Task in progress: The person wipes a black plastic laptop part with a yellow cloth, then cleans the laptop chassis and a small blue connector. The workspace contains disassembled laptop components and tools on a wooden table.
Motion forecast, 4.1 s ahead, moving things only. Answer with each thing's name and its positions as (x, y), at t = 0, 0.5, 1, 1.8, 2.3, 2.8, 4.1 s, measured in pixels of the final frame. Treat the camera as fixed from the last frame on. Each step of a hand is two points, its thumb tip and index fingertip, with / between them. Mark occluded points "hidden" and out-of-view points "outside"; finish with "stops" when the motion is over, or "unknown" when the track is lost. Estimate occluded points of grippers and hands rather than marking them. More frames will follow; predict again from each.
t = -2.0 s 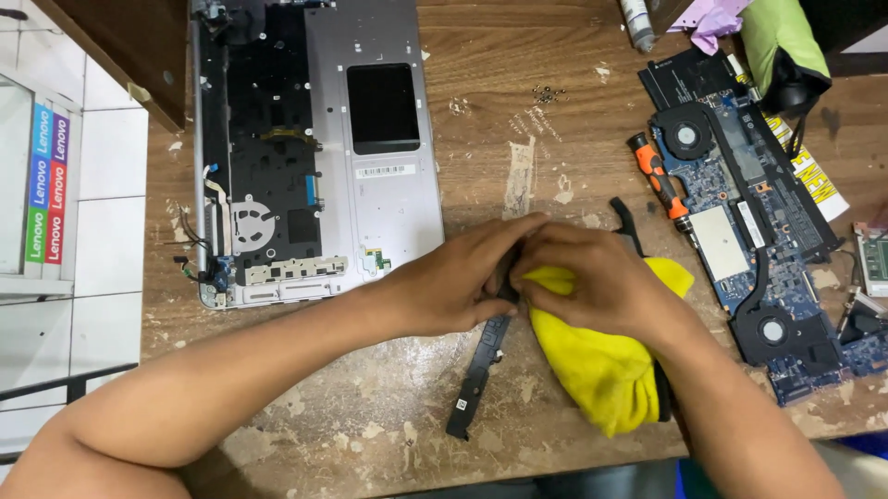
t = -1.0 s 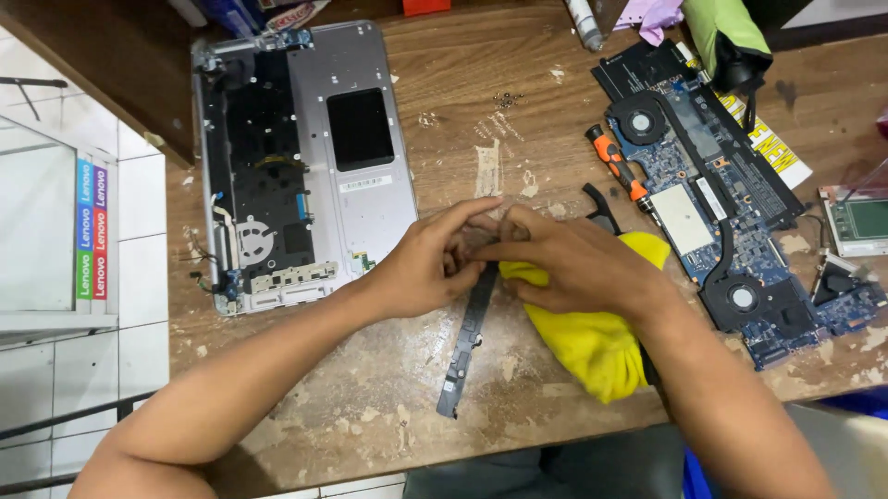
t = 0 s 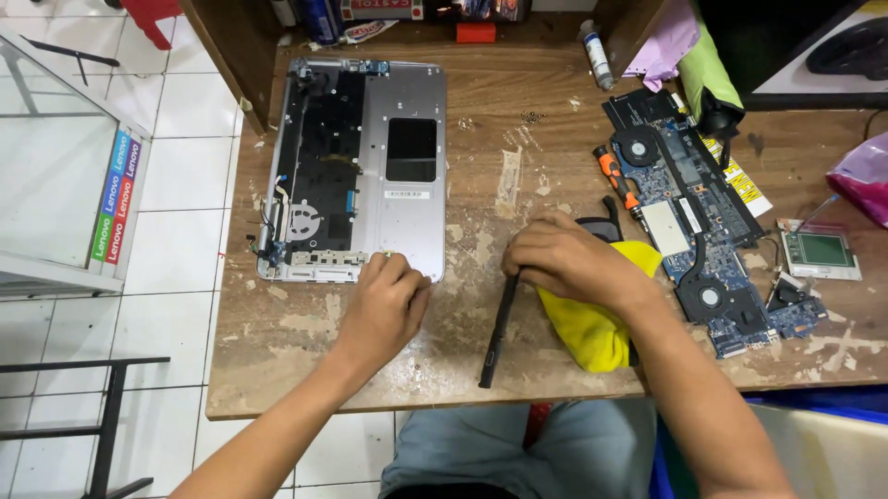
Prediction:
long black plastic laptop part: (502, 316) (620, 190) (629, 230) (704, 259) (693, 241) (697, 231) (697, 231)
yellow cloth: (594, 312) (586, 336) (601, 311) (601, 311) (601, 311) (610, 304) (522, 264)
silver laptop chassis: (354, 169) (368, 233) (376, 220) (376, 220) (376, 220) (376, 220) (366, 216)
left hand: (424, 289)/(424, 289) (451, 352)/(429, 362) (555, 391)/(558, 368) (571, 397)/(573, 377) (572, 396)/(568, 380) (458, 299)/(450, 297) (425, 271)/(434, 240)
right hand: (515, 277)/(515, 271) (594, 264)/(614, 243) (640, 292)/(648, 271) (723, 298)/(736, 278) (700, 275)/(729, 250) (542, 338)/(540, 312) (444, 260)/(446, 251)

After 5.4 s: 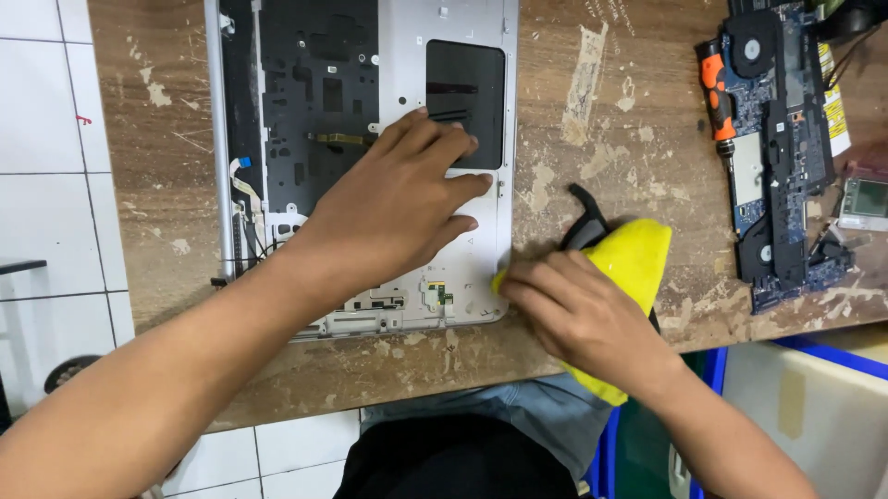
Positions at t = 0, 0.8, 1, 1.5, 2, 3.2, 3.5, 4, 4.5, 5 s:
yellow cloth: (610, 291) (609, 312) (608, 297) (609, 202) (609, 192) (629, 214) (630, 215) (624, 220) (635, 222) (629, 218)
silver laptop chassis: (364, 125) (365, 123) (364, 119) (365, 123) (366, 123) (378, 121) (390, 134) (427, 151) (414, 181) (266, 172)
left hand: (463, 226)/(481, 185) (465, 226)/(483, 185) (465, 227)/(485, 185) (463, 228)/(480, 189) (463, 229)/(480, 189) (508, 222)/(487, 174) (516, 224)/(489, 200) (553, 217)/(509, 220) (429, 172)/(411, 187) outside/(19, 98)
right hand: (517, 300)/(507, 285) (517, 313)/(512, 304) (545, 263)/(544, 250) (518, 131)/(512, 128) (516, 127)/(511, 123) (562, 159)/(563, 143) (552, 176)/(525, 161) (549, 190)/(541, 183) (549, 188)/(521, 166) (547, 184)/(518, 164)

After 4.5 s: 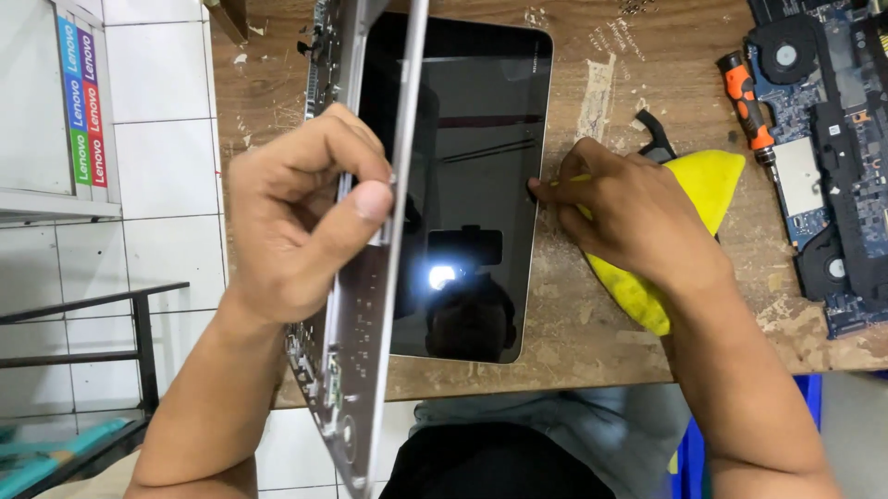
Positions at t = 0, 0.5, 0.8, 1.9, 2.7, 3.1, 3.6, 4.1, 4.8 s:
silver laptop chassis: (388, 201) (299, 202) (294, 205) (292, 211) (295, 213) (296, 214) (388, 219) (430, 192) (424, 192)
left hand: (382, 193)/(383, 205) (84, 134)/(157, 164) (104, 147)/(140, 160) (191, 177)/(159, 161) (110, 163)/(190, 173) (226, 144)/(262, 186) (396, 216)/(406, 221) (533, 249)/(512, 242) (527, 245)/(509, 235)
right hand: (556, 206)/(532, 188) (556, 203)/(530, 186) (560, 204)/(532, 184) (559, 209)/(557, 188) (557, 211)/(555, 189) (558, 209)/(557, 187) (567, 210)/(560, 187) (568, 211)/(555, 179) (575, 201)/(573, 172)

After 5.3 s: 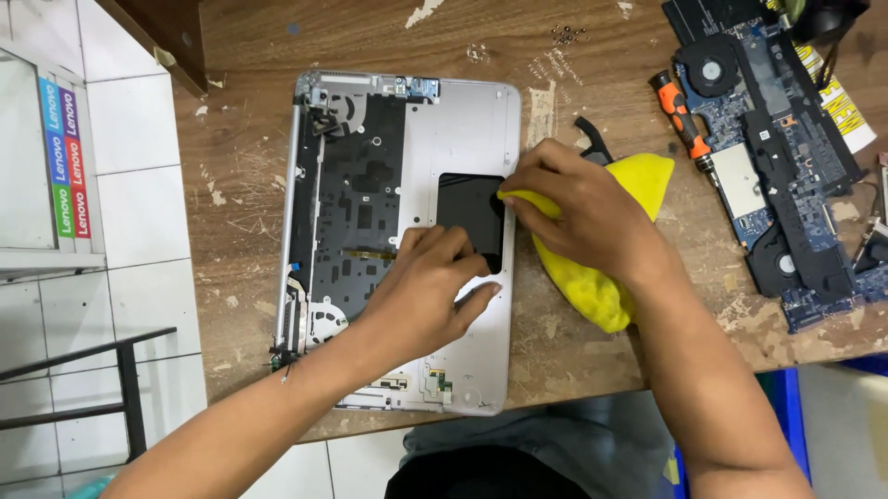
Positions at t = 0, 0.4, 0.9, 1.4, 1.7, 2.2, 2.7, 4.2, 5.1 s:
yellow cloth: (594, 243) (606, 243) (607, 237) (605, 234) (606, 239) (608, 254) (608, 260) (603, 179) (590, 178)
left hand: (490, 286)/(485, 281) (482, 261)/(477, 205) (484, 201)/(492, 181) (487, 190)/(489, 183) (485, 188)/(488, 184) (482, 186)/(487, 184) (482, 186)/(485, 185) (483, 213)/(499, 178) (432, 125)/(435, 76)
right hand: (512, 202)/(504, 192) (526, 182)/(521, 172) (521, 210)/(519, 205) (516, 224)/(512, 222) (517, 223)/(513, 217) (521, 240)/(518, 231) (522, 293)/(517, 298) (527, 115)/(525, 114) (518, 160)/(506, 132)

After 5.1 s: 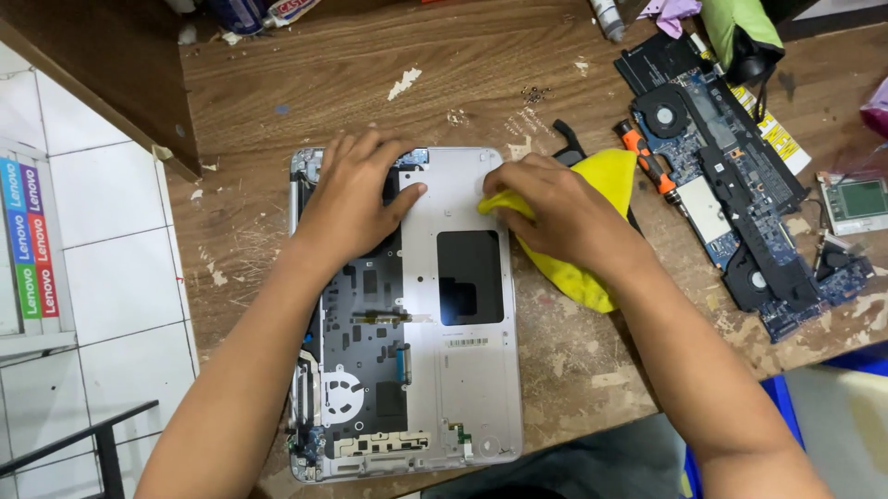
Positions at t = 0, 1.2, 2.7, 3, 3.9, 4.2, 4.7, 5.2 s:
yellow cloth: (576, 229) (588, 260) (629, 336) (710, 300) (635, 270) (637, 280) (631, 285) (631, 285)
silver laptop chassis: (402, 308) (402, 304) (372, 270) (374, 275) (366, 259) (373, 253) stops
small blue connector board: (411, 158) (411, 158) (411, 158) (411, 158) (411, 158) (411, 158) (525, 230) (523, 236)
left hand: (419, 190)/(417, 145) (389, 254)/(315, 192) (431, 146)/(465, 123) (444, 166)/(479, 152) (528, 267)/(523, 218) (532, 261)/(519, 219) (539, 244)/(526, 196) (538, 248)/(527, 199)
right hand: (505, 216)/(491, 192) (521, 222)/(509, 216) (563, 318)/(553, 313) (654, 254)/(638, 243) (569, 227)/(570, 215) (549, 257)/(546, 229) (544, 240)/(538, 192) (546, 252)/(544, 213)

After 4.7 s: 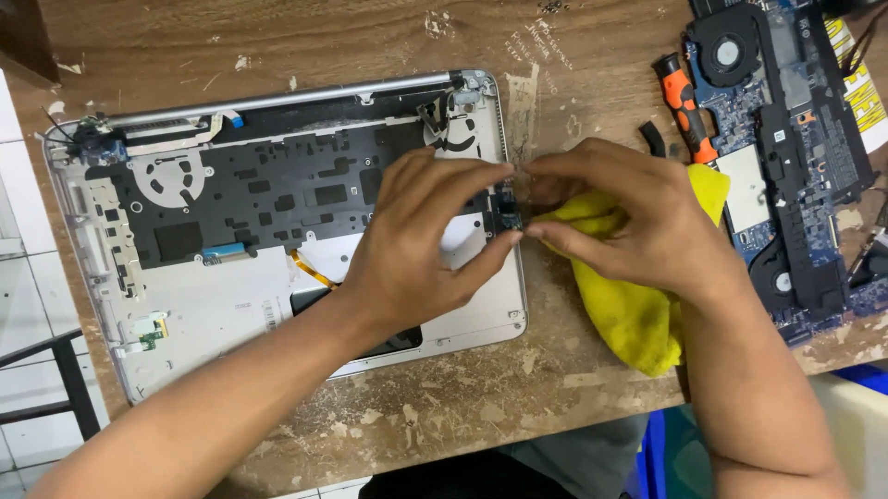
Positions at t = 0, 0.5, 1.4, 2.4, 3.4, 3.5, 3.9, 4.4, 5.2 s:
yellow cloth: (631, 284) (631, 284) (631, 284) (639, 294) (596, 297) (602, 283) (603, 285) (606, 291) (632, 309)
small blue connector board: (508, 205) (499, 226) (525, 244) (510, 204) (500, 220) (508, 218) (512, 218) (511, 216) (575, 376)
left hand: (521, 237)/(509, 174) (518, 249)/(509, 187) (538, 293)/(523, 204) (498, 221)/(502, 176) (510, 234)/(484, 223) (511, 235)/(485, 226) (508, 239)/(485, 227) (508, 236)/(489, 224) (570, 374)/(548, 363)
right hand: (528, 234)/(528, 168) (528, 252)/(533, 198) (541, 253)/(550, 204) (553, 267)/(547, 232) (533, 212)/(556, 223) (563, 176)/(577, 187) (553, 184)/(570, 197) (570, 186)/(578, 196) (493, 310)/(459, 277)

